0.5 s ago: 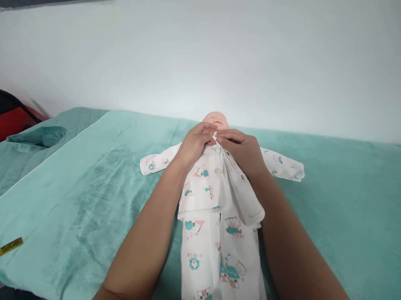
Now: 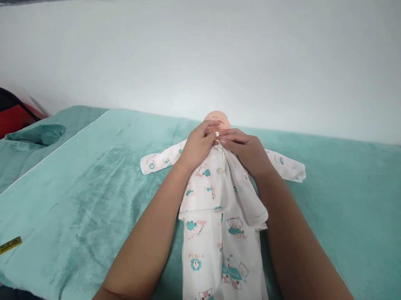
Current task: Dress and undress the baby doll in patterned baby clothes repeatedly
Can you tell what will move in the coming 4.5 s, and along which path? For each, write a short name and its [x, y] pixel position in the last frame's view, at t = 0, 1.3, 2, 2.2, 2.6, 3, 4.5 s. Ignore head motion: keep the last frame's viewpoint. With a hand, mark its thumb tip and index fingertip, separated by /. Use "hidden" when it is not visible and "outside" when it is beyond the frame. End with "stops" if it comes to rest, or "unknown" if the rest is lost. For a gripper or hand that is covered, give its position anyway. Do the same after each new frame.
left hand: [215, 135]/[223, 127] [218, 136]/[220, 133] [218, 135]/[216, 128] [217, 137]/[217, 130] [215, 133]/[214, 131] [217, 151]/[218, 154] [222, 152]/[219, 153]
right hand: [222, 141]/[219, 141] [222, 141]/[218, 136] [222, 140]/[219, 134] [222, 140]/[219, 132] [222, 139]/[221, 133] [223, 158]/[231, 167] [223, 159]/[225, 154]

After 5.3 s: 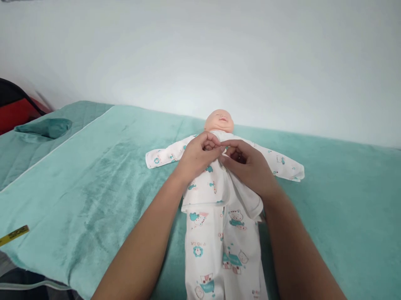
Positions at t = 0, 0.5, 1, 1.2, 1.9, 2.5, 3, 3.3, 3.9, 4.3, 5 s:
left hand: [226, 149]/[220, 147] [220, 157]/[219, 157] [226, 172]/[221, 173] [223, 172]/[221, 173] [227, 164]/[222, 163] [226, 165]/[223, 161] [223, 163]/[218, 158] [213, 166]/[217, 158] [219, 163]/[218, 155] [221, 165]/[223, 155] [224, 155]/[224, 156]
right hand: [223, 157]/[220, 148] [231, 159]/[242, 172] [227, 167]/[237, 179] [226, 167]/[236, 179] [225, 161]/[234, 174] [224, 167]/[228, 169] [219, 170]/[224, 165] [219, 170]/[225, 165] [222, 164]/[225, 162] [230, 161]/[235, 156] [231, 156]/[240, 151]

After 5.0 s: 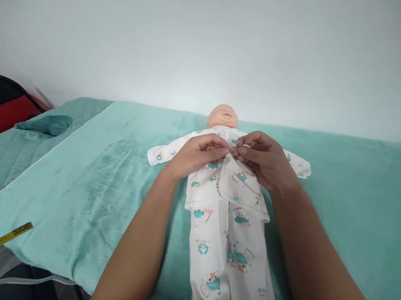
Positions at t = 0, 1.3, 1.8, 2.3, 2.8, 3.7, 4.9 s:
left hand: [230, 151]/[229, 152] [228, 148]/[227, 152] [226, 139]/[222, 137] [225, 140]/[223, 147] [230, 146]/[233, 144] [227, 142]/[230, 145] [215, 143]/[216, 145]
right hand: [237, 152]/[247, 146] [233, 150]/[241, 144] [232, 153]/[241, 146] [239, 143]/[240, 146] [235, 143]/[231, 147] [240, 141]/[231, 141] [226, 148]/[217, 139]

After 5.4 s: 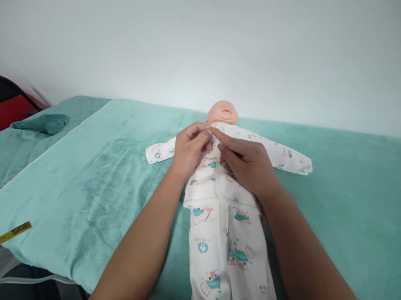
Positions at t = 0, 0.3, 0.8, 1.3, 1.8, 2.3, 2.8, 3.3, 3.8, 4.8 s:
left hand: [211, 132]/[212, 137] [212, 126]/[216, 129] [208, 128]/[215, 132] [218, 131]/[220, 137] [218, 138]/[222, 145] [213, 142]/[215, 150] [209, 130]/[213, 136] [217, 130]/[223, 133] [217, 131]/[225, 133] [214, 130]/[220, 136]
right hand: [225, 149]/[211, 130] [224, 150]/[209, 127] [225, 153]/[206, 130] [229, 145]/[216, 132] [234, 138]/[220, 136] [227, 141]/[218, 144] [224, 142]/[212, 128] [234, 137]/[219, 128] [233, 137]/[217, 128] [228, 139]/[214, 130]

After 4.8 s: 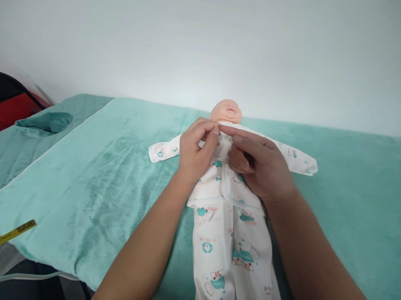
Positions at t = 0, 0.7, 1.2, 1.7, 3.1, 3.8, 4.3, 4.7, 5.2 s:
left hand: [220, 129]/[225, 135] [218, 128]/[222, 136] [206, 126]/[215, 132] [207, 117]/[214, 119] [229, 135]/[230, 133] [229, 141]/[227, 138] [235, 142]/[231, 139] [231, 140]/[225, 135] [230, 144]/[225, 134]
right hand: [235, 138]/[219, 129] [232, 140]/[219, 128] [216, 151]/[208, 126] [221, 147]/[214, 122] [237, 132]/[235, 140] [234, 136]/[231, 145] [236, 137]/[234, 149] [234, 134]/[232, 144] [225, 144]/[228, 149]

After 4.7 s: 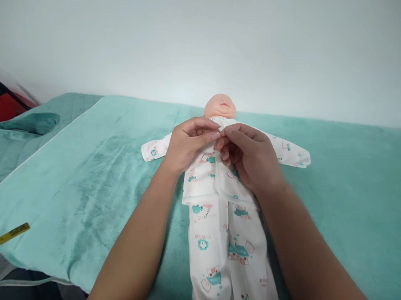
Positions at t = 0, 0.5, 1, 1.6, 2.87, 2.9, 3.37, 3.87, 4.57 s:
left hand: [223, 135]/[217, 130] [222, 139]/[217, 128] [223, 138]/[220, 129] [223, 139]/[220, 131] [189, 119]/[191, 121] [186, 120]/[189, 121] [164, 156]/[161, 142] [143, 152]/[148, 141] [153, 181]/[161, 161]
right hand: [226, 129]/[224, 139] [217, 139]/[220, 144] [226, 133]/[227, 145] [227, 132]/[230, 144] [253, 125]/[249, 114] [255, 126]/[252, 114] [269, 144]/[265, 145] [294, 160]/[298, 163] [275, 189]/[277, 178]

